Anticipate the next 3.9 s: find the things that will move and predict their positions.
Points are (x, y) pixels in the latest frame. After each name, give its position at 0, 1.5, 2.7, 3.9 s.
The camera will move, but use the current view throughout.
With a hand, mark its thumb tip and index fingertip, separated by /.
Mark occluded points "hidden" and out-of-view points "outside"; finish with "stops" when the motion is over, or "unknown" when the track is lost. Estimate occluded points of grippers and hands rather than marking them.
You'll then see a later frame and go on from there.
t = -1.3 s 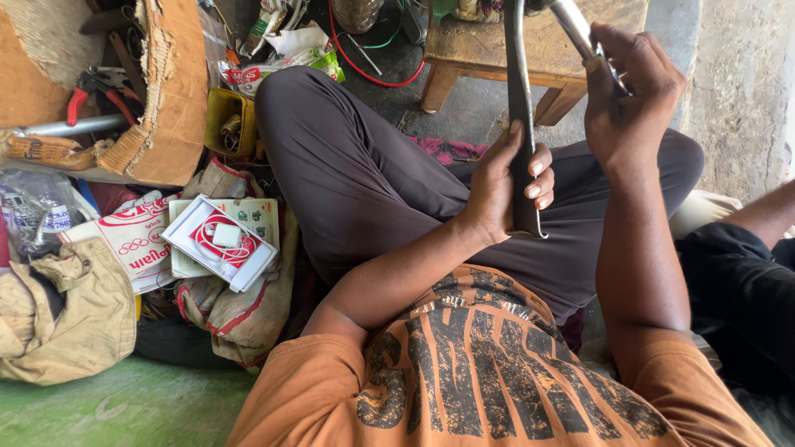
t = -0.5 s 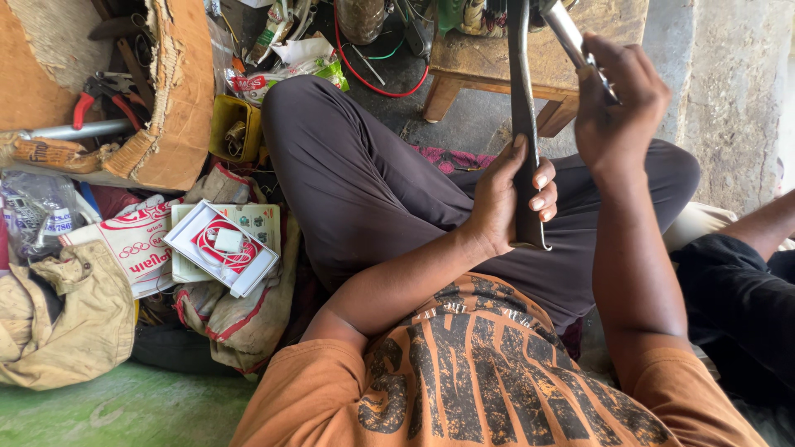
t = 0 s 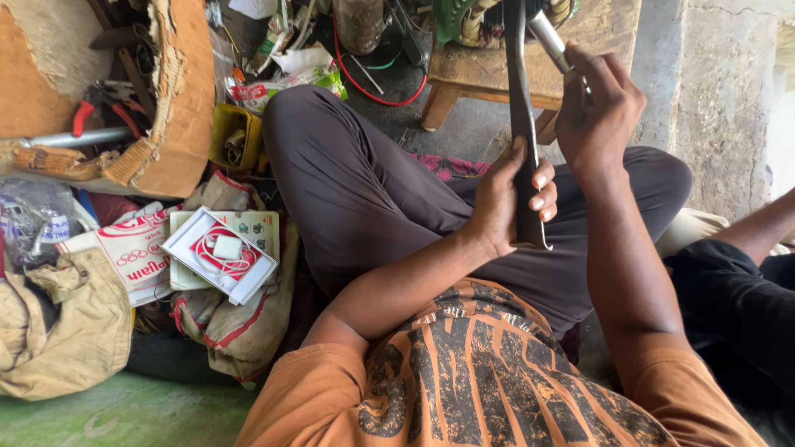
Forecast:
silver metal socket tool: (559, 52) (567, 59) (577, 58) (573, 32)
right hand: (581, 75)/(573, 51) (581, 84)/(577, 56) (591, 82)/(593, 49) (598, 58)/(588, 39)

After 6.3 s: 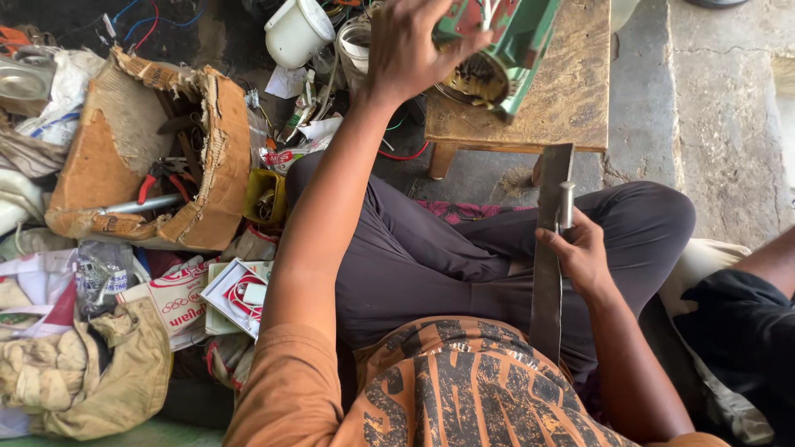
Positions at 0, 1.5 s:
long dark flat metal bar: (548, 255) (521, 268)
silver metal socket tool: (566, 214) (505, 229)
right hand: (537, 230)/(542, 205) (500, 243)/(500, 201)

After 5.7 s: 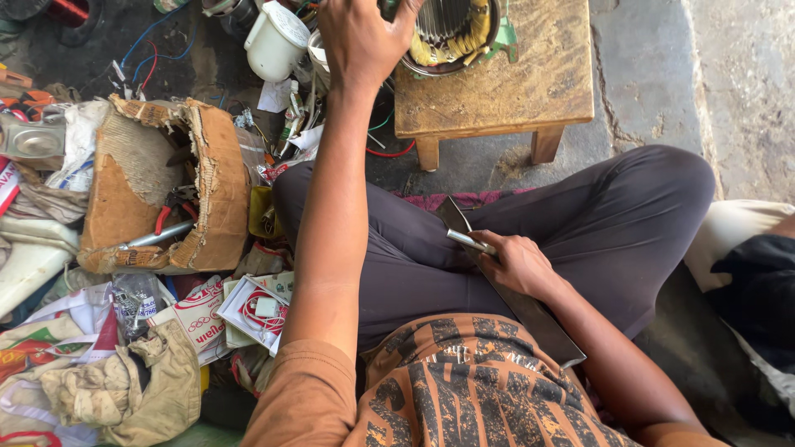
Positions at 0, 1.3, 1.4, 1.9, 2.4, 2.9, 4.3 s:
long dark flat metal bar: (512, 291) (461, 164) (462, 163) (457, 149) stops
silver metal socket tool: (472, 243) (466, 103) (465, 95) (510, 78) (469, 102) (499, 78) (481, 88)
green electric motor housing: (453, 22) (432, 33) stops
left hand: outside (457, 221)/(482, 221) (460, 209)/(481, 209) (461, 185)/(479, 190) (466, 190)/(484, 198) stops
right hand: (483, 259)/(472, 232) (456, 133)/(460, 116) (451, 122)/(455, 104) (509, 100)/(516, 78) (487, 121)/(478, 96) (512, 97)/(511, 68) (499, 109)/(495, 81)

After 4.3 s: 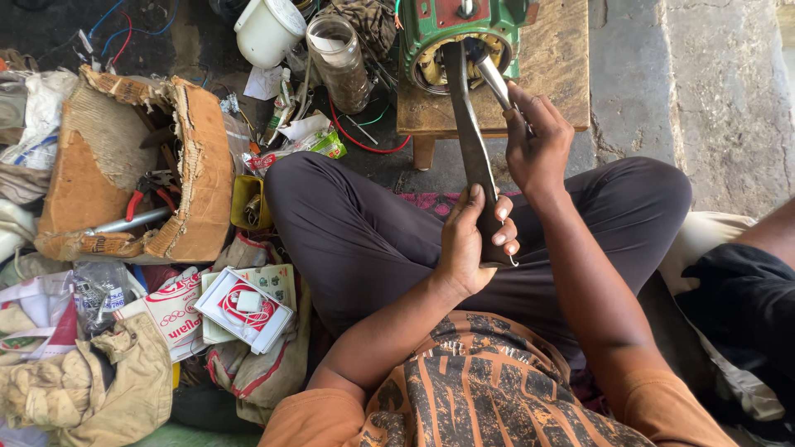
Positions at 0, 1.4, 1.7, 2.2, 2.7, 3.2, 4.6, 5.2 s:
long dark flat metal bar: (472, 147) (477, 147) (475, 146) (474, 146) (474, 146) (475, 140) (472, 132) (473, 128)
silver metal socket tool: (498, 89) (491, 94) (533, 77) (515, 72) (505, 73) (491, 88) (520, 67) (489, 88)
left hand: (475, 186)/(495, 194) (478, 187)/(496, 197) (477, 184)/(497, 193) (477, 186)/(495, 196) (477, 189)/(495, 200) (473, 181)/(490, 191) (471, 168)/(485, 181) (471, 169)/(488, 179)
right hand: (512, 112)/(513, 84) (506, 119)/(501, 89) (535, 101)/(536, 75) (520, 105)/(519, 79) (517, 103)/(516, 94) (521, 110)/(516, 99) (535, 94)/(534, 65) (510, 112)/(501, 84)

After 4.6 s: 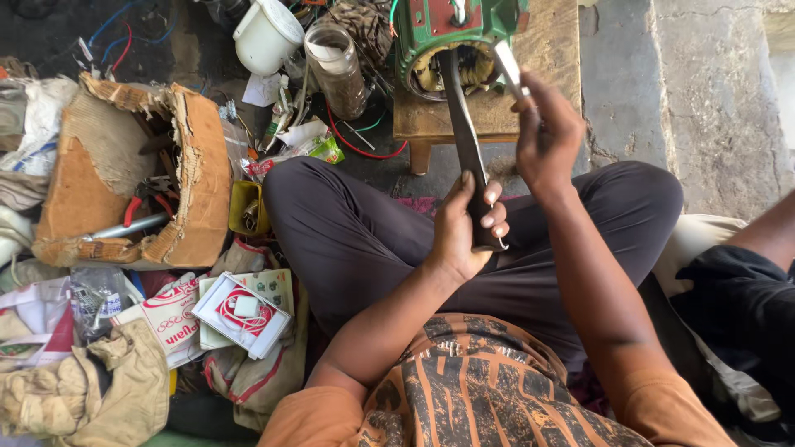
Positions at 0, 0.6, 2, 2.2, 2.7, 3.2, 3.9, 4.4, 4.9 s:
long dark flat metal bar: (466, 137) (466, 133) (466, 137) (465, 144) (465, 124) (459, 123) (466, 124) (460, 159) (458, 124)
silver metal socket tool: (511, 75) (482, 95) (525, 63) (494, 85) (511, 69) (508, 75) (481, 85) (529, 71) (535, 60)
left hand: (465, 172)/(479, 185) (465, 172)/(481, 182) (463, 175)/(480, 184) (463, 169)/(478, 180) (463, 161)/(479, 171) (461, 154)/(475, 165) (465, 158)/(480, 170) (460, 199)/(476, 209) (456, 152)/(469, 160)
right hand: (526, 100)/(524, 72) (502, 117)/(493, 90) (528, 109)/(524, 98) (523, 110)/(513, 84) (527, 103)/(522, 78) (532, 98)/(523, 79) (509, 104)/(498, 84) (545, 96)/(545, 67) (548, 88)/(547, 62)

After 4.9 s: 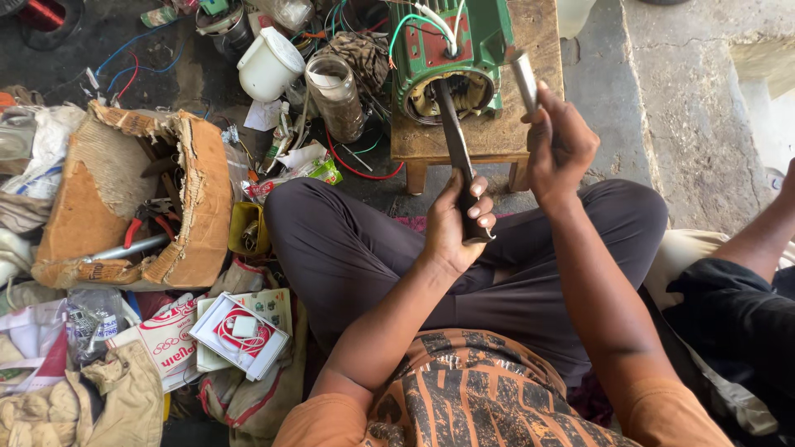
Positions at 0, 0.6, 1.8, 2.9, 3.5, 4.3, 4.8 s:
long dark flat metal bar: (456, 144) (463, 193) (463, 195) (460, 168) (461, 152) (457, 162) (454, 167)
silver metal socket tool: (527, 87) (508, 161) (486, 236) (491, 233) (521, 187) (510, 105) (481, 109)
left hand: (455, 171)/(467, 178) (463, 238)/(482, 248) (467, 240)/(483, 258) (457, 193)/(471, 202) (457, 178)/(473, 187) (458, 190)/(472, 200) (454, 193)/(467, 205)
right hand: (539, 113)/(538, 89) (523, 176)/(520, 156) (492, 240)/(485, 226) (501, 237)/(494, 223) (533, 199)/(532, 183) (522, 122)/(523, 103) (498, 138)/(488, 116)

